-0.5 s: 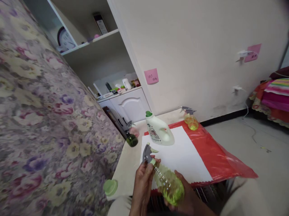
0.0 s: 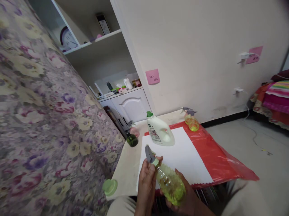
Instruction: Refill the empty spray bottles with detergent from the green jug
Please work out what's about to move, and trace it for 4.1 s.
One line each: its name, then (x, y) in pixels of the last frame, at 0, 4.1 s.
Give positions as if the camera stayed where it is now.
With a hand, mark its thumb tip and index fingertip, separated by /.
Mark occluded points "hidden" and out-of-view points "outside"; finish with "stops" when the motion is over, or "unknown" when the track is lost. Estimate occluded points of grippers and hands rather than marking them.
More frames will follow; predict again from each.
yellow-green spray bottle with grey trigger: (169, 182) (166, 172)
left hand: (154, 164)/(156, 156) (160, 160)/(159, 156)
right hand: (172, 169)/(162, 183) (174, 177)/(167, 164)

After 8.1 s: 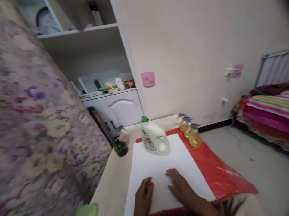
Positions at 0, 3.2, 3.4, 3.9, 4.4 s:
dark green round bottle: (121, 148) (172, 185) (173, 186) stops
black pump head with tube: (116, 140) (165, 174) stops
left hand: (152, 184)/(151, 179) (169, 179)/(164, 173) (168, 180)/(166, 170) stops
right hand: (172, 189)/(167, 175) (169, 185)/(165, 170) (169, 188)/(165, 172) (168, 203)/(165, 172) (172, 203)/(167, 171)

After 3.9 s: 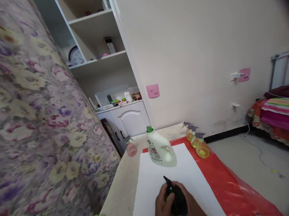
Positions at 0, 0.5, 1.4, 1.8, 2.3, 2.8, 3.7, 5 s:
black pump head with tube: (170, 187) (170, 186) (171, 184) (171, 184) (171, 183) (170, 182) (169, 182) (160, 180)
left hand: (173, 193)/(173, 183) (175, 193)/(173, 183) (175, 193)/(173, 184) (175, 192)/(173, 182) (174, 192)/(173, 184) (176, 191)/(172, 184) (176, 190)/(172, 183) (166, 185)/(161, 176)

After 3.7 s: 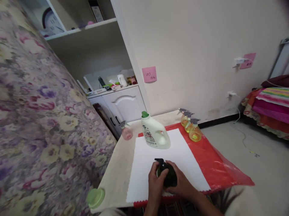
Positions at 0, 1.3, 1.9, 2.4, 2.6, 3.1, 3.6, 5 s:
dark green round bottle: (168, 175) (168, 175) (168, 175) (169, 177) (169, 177) (161, 169) (167, 171) (156, 169)
black pump head with tube: (161, 163) (152, 161) (131, 162) (137, 154) (140, 156) stops
left hand: (167, 169)/(164, 163) (158, 165)/(153, 157) (134, 165)/(130, 155) (135, 159)/(137, 153) (137, 161)/(140, 156) (139, 162)/(141, 156) (138, 163)/(141, 155) (141, 166)/(144, 159)
right hand: (169, 190)/(166, 162) (168, 190)/(167, 161) (168, 192)/(167, 162) (170, 191)/(168, 163) (170, 193)/(167, 162) (160, 183)/(160, 157) (165, 180)/(168, 157) (177, 171)/(180, 158)

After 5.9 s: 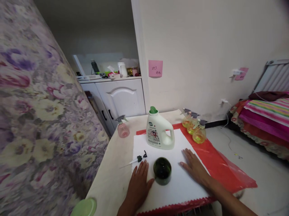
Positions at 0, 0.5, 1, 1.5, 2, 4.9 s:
pale green detergent jug: (159, 130) (159, 130) (159, 132) (161, 131) (197, 157) (207, 158)
left hand: (151, 179)/(150, 164) (152, 181)/(152, 166) (153, 185)/(152, 166) (152, 183)/(152, 167) (151, 169)/(151, 161) (165, 165)/(165, 161)
right hand: (181, 163)/(182, 151) (169, 133)/(169, 130) (165, 130)/(169, 134) (165, 128)/(170, 131) (198, 149)/(204, 149) (203, 165)/(189, 146)

